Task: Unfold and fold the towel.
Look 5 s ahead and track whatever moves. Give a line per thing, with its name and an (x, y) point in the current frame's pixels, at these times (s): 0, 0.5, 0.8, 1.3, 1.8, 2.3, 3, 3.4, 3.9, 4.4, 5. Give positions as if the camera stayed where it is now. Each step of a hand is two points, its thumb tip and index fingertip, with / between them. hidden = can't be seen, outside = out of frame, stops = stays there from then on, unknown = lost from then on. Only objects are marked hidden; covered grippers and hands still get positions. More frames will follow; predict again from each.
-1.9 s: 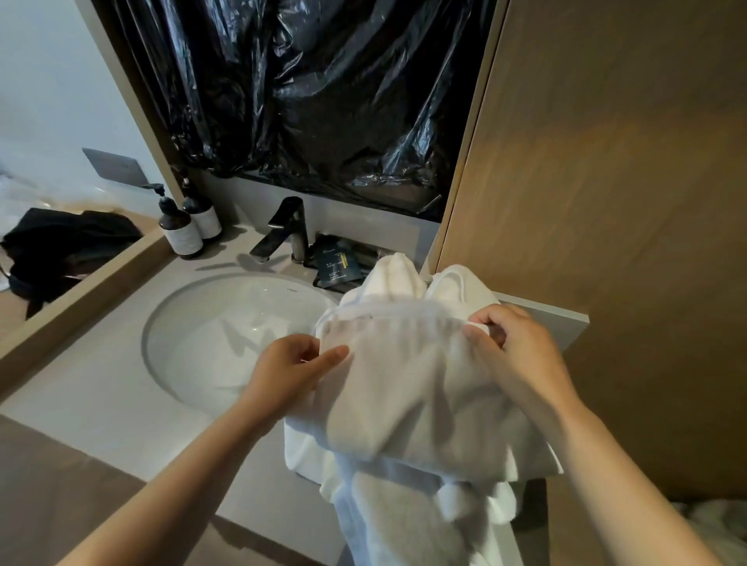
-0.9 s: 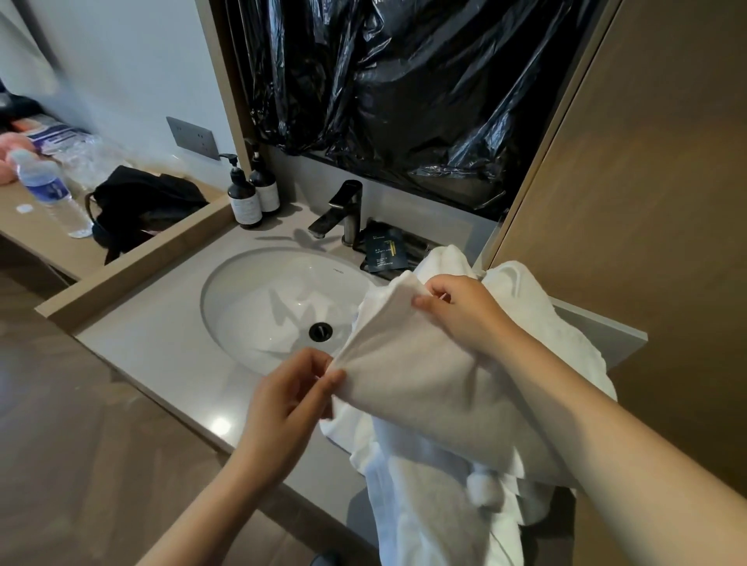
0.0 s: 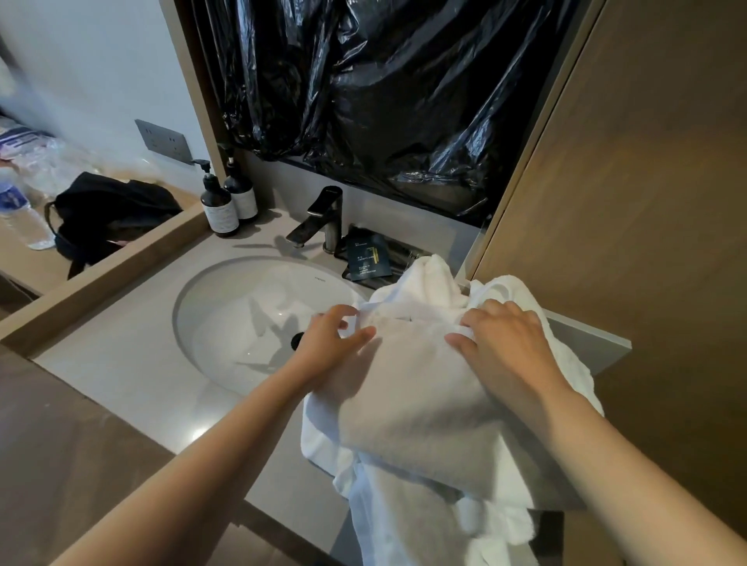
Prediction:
white hand towel: (432, 403) (431, 405) (429, 400) (435, 398) (440, 393) (493, 311) (447, 378) (448, 412) (470, 408) (466, 405) (450, 416)
left hand: (372, 324)/(356, 313) (373, 314)/(359, 330) (377, 307)/(380, 331) (372, 320)/(369, 337) (379, 288)/(374, 316) (371, 178)/(371, 198) (297, 421)/(302, 402) (315, 521)/(325, 483) (463, 424)/(462, 321) (446, 519)/(464, 453) (536, 343)/(504, 320)
right hand: (447, 325)/(458, 322) (468, 329)/(479, 345) (459, 315)/(478, 333) (487, 313)/(507, 329) (511, 337)/(521, 340) (587, 292)/(634, 299) (542, 451)/(543, 420) (512, 507)/(522, 466) (553, 472)/(553, 485) (550, 477)/(546, 477) (554, 462)/(543, 450)

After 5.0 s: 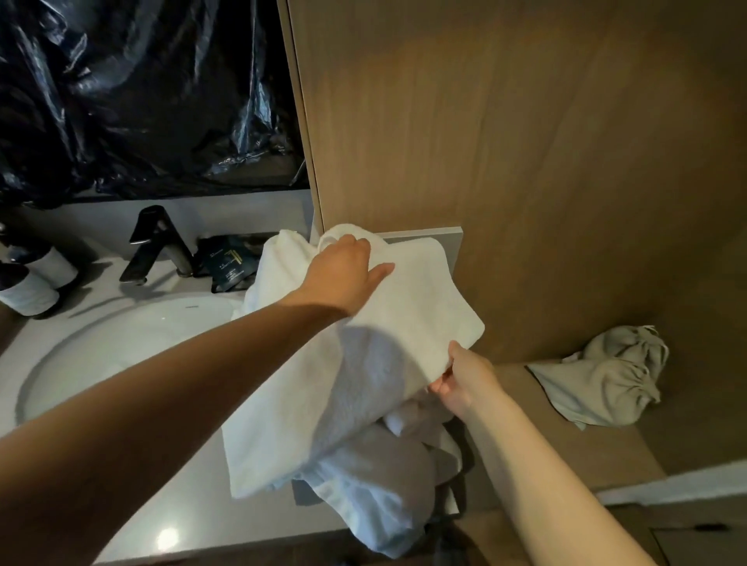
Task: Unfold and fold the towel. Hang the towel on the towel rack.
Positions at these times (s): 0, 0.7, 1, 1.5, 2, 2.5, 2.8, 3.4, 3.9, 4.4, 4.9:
white hand towel: (356, 356) (419, 317) (699, 307) hidden hidden hidden hidden hidden hidden hidden hidden
left hand: (389, 260)/(361, 255) (474, 180)/(463, 212) outside unknown
right hand: (446, 344)/(436, 340) (587, 306)/(561, 300) outside unknown

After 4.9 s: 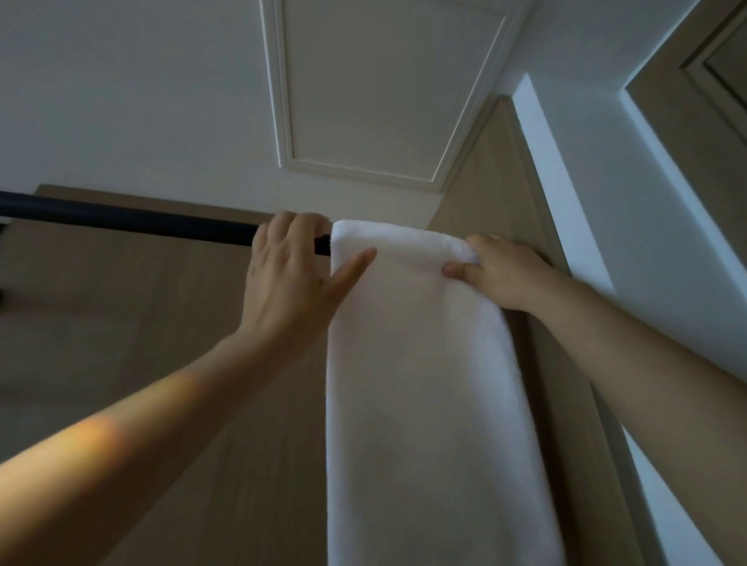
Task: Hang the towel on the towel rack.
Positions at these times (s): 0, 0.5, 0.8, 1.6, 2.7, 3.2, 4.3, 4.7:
white hand towel: (426, 397) (417, 395) (411, 392) (424, 319) (424, 341) (420, 302) (417, 302) (415, 311)
left hand: (369, 250)/(329, 225) (366, 276)/(347, 307) (362, 270)/(345, 304) (361, 203)/(324, 188) (369, 298)/(353, 322) (368, 251)/(341, 262) (381, 328)/(376, 347) (363, 366)/(361, 377)
right hand: (441, 263)/(464, 251) (487, 269)/(515, 231) (483, 325)/(476, 343) (474, 229)/(481, 241) (483, 279)/(512, 247) (499, 252)/(497, 273) (490, 284)/(490, 309) (486, 330)/(481, 363)

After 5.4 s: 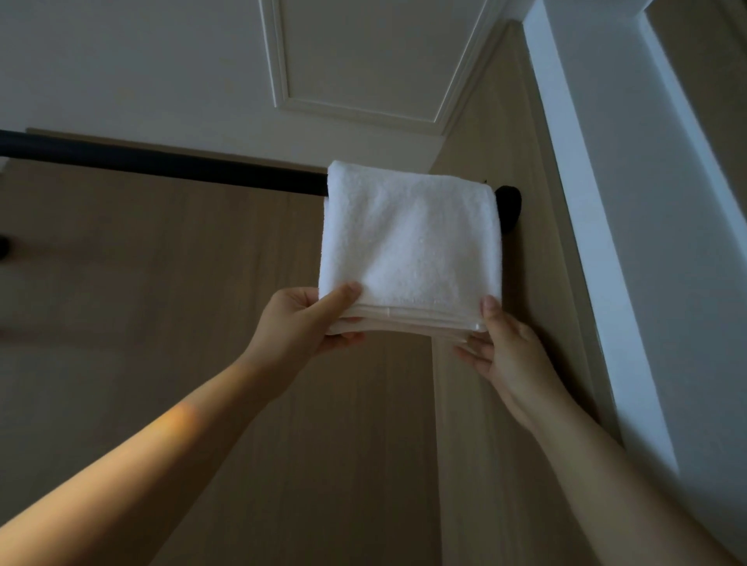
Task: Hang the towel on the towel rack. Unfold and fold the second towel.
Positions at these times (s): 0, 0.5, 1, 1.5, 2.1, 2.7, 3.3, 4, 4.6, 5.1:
white hand towel: (411, 247) (409, 249) (414, 250) (418, 247) (407, 253) (422, 257) (452, 266) hidden hidden hidden
left hand: (357, 287)/(359, 321) (355, 301)/(356, 322) (361, 308)/(331, 304) (360, 234)/(358, 259) (357, 225)/(353, 234) (373, 225)/(366, 233) (360, 473)/(334, 444) outside unknown
right hand: (482, 297)/(464, 300) (470, 300)/(456, 296) (490, 309)/(487, 302) (489, 304)/(522, 266) (381, 172)/(394, 189) (401, 178)/(408, 185) (470, 418)/(457, 387) outside unknown

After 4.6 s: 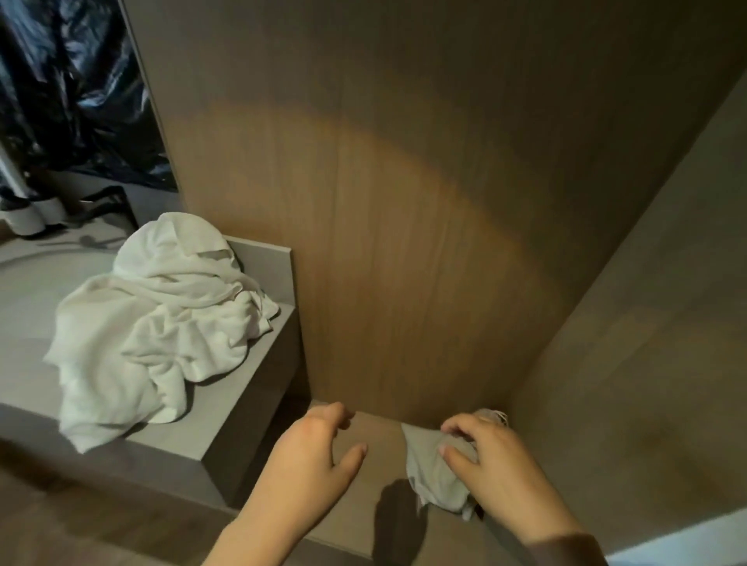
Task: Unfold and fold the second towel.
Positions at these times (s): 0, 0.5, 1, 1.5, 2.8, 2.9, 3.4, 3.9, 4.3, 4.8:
white hand towel: (169, 280) (169, 280) (169, 280) (169, 280) (188, 276) (189, 276) (186, 277) (174, 269) (172, 274) (182, 288)
left hand: (372, 439)/(364, 404) (226, 456)/(220, 433) (154, 387)/(141, 372) (129, 330)/(119, 317) (145, 268)/(147, 261) (146, 268)/(148, 262) (148, 270)/(133, 273) (136, 224)/(130, 231) (122, 275)/(130, 229) (130, 309)/(151, 265)
right hand: (438, 444)/(435, 427) (294, 427)/(290, 409) (224, 350)/(218, 336) (197, 304)/(192, 298) (184, 273)/(197, 261) (184, 274)/(195, 266) (184, 264)/(188, 266) (165, 236)/(188, 232) (150, 299)/(171, 262) (163, 307)/(181, 256)

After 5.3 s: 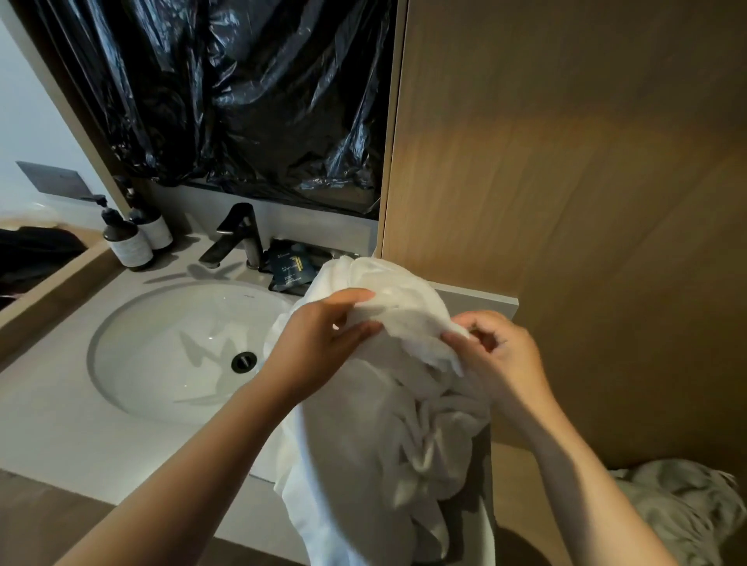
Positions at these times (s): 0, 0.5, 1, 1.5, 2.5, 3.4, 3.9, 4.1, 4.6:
white hand towel: (385, 356) (403, 272) (381, 338) (359, 348) (410, 310) (398, 341) (435, 260) (467, 190) (553, 44)
left hand: (377, 324)/(375, 295) (384, 174)/(388, 153) (380, 331)/(358, 272) (322, 376)/(311, 367) (380, 268)/(371, 247) (366, 372)/(358, 357) (354, 162)/(355, 187) outside/(416, 12) outside
right hand: (445, 333)/(442, 335) (486, 192)/(475, 192) (429, 326)/(435, 318) (385, 378)/(375, 315) (477, 272)/(498, 227) (444, 320)/(443, 325) (514, 169)/(515, 173) (610, 2)/(601, 20) outside

